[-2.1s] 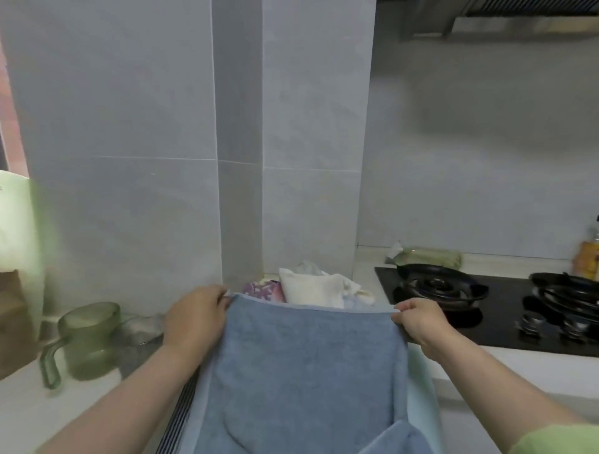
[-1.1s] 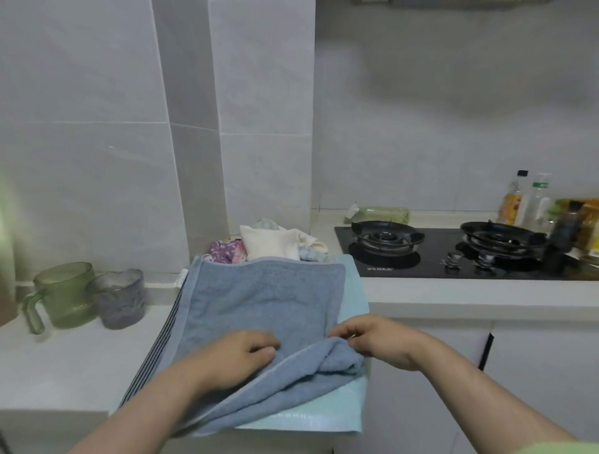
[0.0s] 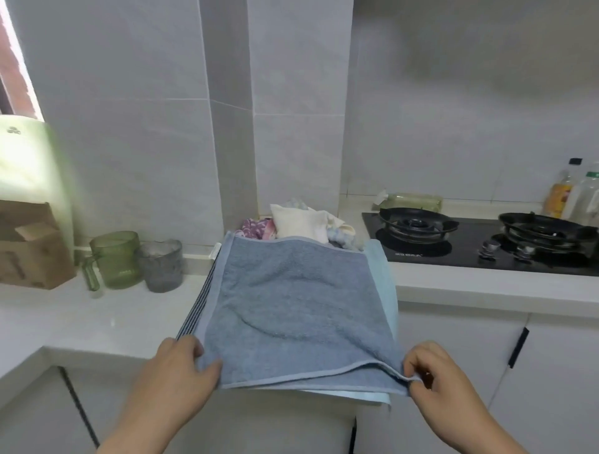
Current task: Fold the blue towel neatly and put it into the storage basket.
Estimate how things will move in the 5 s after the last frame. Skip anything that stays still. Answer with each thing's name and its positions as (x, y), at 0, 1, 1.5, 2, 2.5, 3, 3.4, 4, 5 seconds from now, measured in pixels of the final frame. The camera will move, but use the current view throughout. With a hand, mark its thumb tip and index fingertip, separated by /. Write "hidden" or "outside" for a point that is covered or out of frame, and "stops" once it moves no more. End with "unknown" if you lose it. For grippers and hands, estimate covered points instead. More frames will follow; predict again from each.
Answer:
blue towel: (295, 314) (285, 314) (284, 313) (284, 315) (283, 319) (284, 318) (277, 317) (284, 358) (289, 345)
left hand: (219, 357)/(202, 358) (190, 326)/(184, 329) (192, 305)/(202, 296) (188, 315)/(181, 306) (166, 376)/(155, 380) (148, 409)/(160, 370) (134, 306)/(152, 303) (174, 291)/(171, 324) (196, 295)/(196, 289)
right hand: (416, 387)/(401, 375) (395, 389)/(374, 381) (386, 384)/(375, 381) (386, 378)/(368, 364) (396, 376)/(400, 367) (406, 390)/(394, 374) (417, 316)/(404, 320) (394, 304)/(403, 330) (361, 290)/(359, 293)

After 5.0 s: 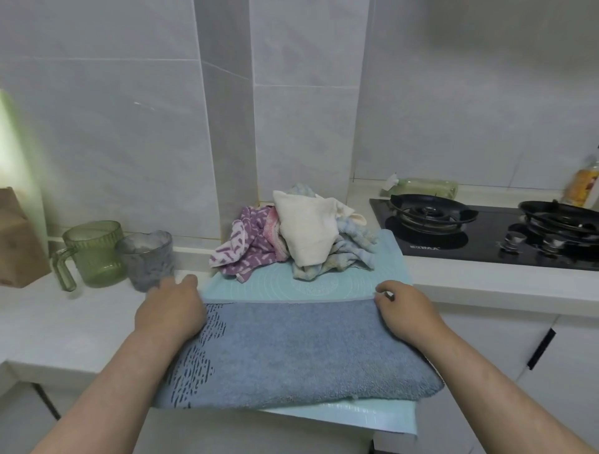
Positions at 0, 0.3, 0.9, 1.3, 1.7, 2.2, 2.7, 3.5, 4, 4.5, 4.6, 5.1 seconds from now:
blue towel: (298, 354) (292, 353) (289, 329) (288, 327) (284, 329) (293, 330) (309, 322) (338, 328) (325, 329) (264, 336) (258, 334) (257, 326)
left hand: (191, 296)/(191, 289) (201, 309)/(202, 308) (200, 269)/(210, 271) (209, 274)/(199, 280) (253, 343)/(248, 290) (258, 336)/(244, 287) (294, 306)/(296, 290) (332, 325)/(325, 282) (283, 341)/(273, 289) (151, 280)/(177, 284) (143, 280)/(174, 282) (145, 280)/(172, 283)
right hand: (380, 291)/(377, 294) (376, 299)/(374, 303) (379, 275)/(368, 275) (371, 277)/(369, 284) (313, 326)/(320, 294) (372, 305)/(385, 312) (400, 280)/(393, 280) (378, 242)/(378, 236) (362, 239)/(358, 245) (247, 272)/(258, 271) (236, 282)/(243, 281) (202, 306)/(215, 314)

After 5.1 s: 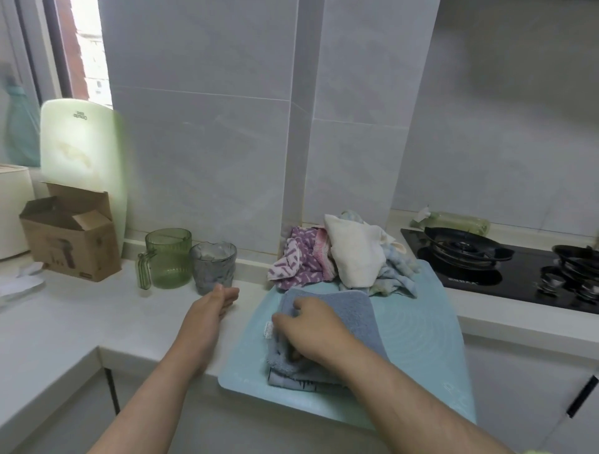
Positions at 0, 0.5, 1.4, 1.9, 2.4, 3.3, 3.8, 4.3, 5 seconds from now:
blue towel: (326, 339) (338, 339) (332, 342) (329, 343) (333, 342) (368, 283) (362, 322) stops
left hand: (220, 286)/(241, 291) (340, 337)/(326, 311) (329, 333)/(315, 295) (338, 349)/(299, 294) (317, 325)/(295, 295) (348, 279)/(345, 262) (356, 318)/(343, 300) (348, 327)/(339, 292) (344, 311)/(342, 287)
right hand: (278, 315)/(286, 324) (383, 380)/(367, 347) (348, 321)/(351, 292) (340, 332)/(350, 300) (358, 332)/(371, 337) (436, 298)/(384, 296) (391, 328)/(384, 308) (400, 336)/(388, 300) (402, 345)/(385, 309)

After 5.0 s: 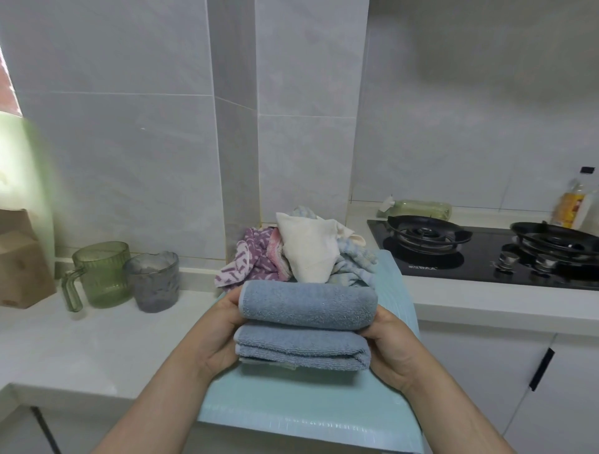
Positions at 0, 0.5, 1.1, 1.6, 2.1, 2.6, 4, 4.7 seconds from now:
blue towel: (305, 324) (307, 328) (310, 322) (313, 314) (313, 311) (311, 315) (421, 157) outside
left hand: (278, 314)/(281, 288) (280, 318)/(267, 300) (279, 295)/(276, 287) (268, 281)/(271, 290) (281, 287)/(285, 284) (266, 285)/(275, 301) (391, 141)/(387, 145) outside
right hand: (349, 341)/(332, 306) (341, 314)/(345, 315) (336, 304)/(355, 278) (354, 282)/(339, 300) (348, 292)/(345, 285) (357, 286)/(346, 301) (475, 168)/(473, 164) outside

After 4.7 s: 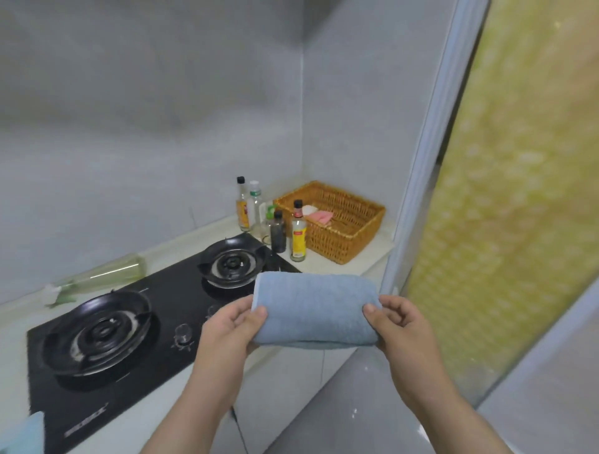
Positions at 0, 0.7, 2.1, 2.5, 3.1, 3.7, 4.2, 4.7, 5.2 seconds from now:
blue towel: (315, 310) (372, 225) (331, 234) (329, 237) (335, 233) (332, 239) (331, 242) (336, 230) (332, 239)
left hand: (261, 312)/(269, 300) (345, 223)/(349, 216) (328, 230)/(317, 240) (333, 229)/(321, 235) (334, 229)/(315, 221) (336, 235)/(310, 224) (331, 249)/(308, 228) (335, 213)/(322, 217) (347, 236)/(319, 234)
right hand: (362, 305)/(370, 302) (403, 213)/(406, 211) (345, 219)/(341, 219) (342, 222)/(338, 222) (341, 217)/(335, 211) (335, 224)/(326, 217) (338, 222)/(326, 218) (335, 215)/(326, 211) (342, 227)/(332, 221)

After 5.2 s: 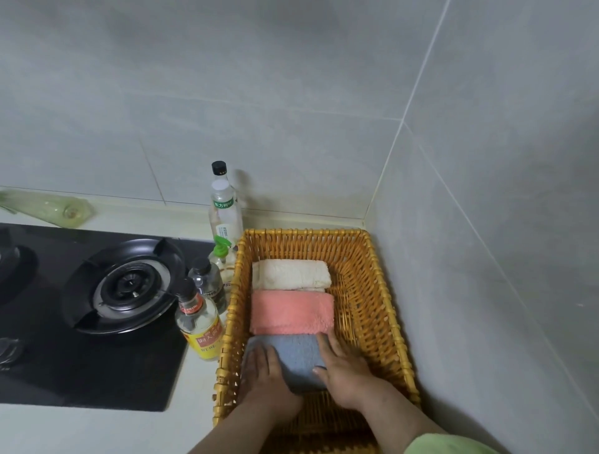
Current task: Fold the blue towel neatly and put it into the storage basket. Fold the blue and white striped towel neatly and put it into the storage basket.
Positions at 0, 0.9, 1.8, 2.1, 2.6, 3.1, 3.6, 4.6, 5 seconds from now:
blue towel: (294, 361) (300, 362) outside outside hidden hidden hidden hidden hidden
left hand: (299, 393)/(265, 340) (301, 351)/(284, 318) outside unknown
right hand: (314, 365)/(319, 330) (321, 328)/(323, 309) (68, 335)/(73, 301) outside unknown

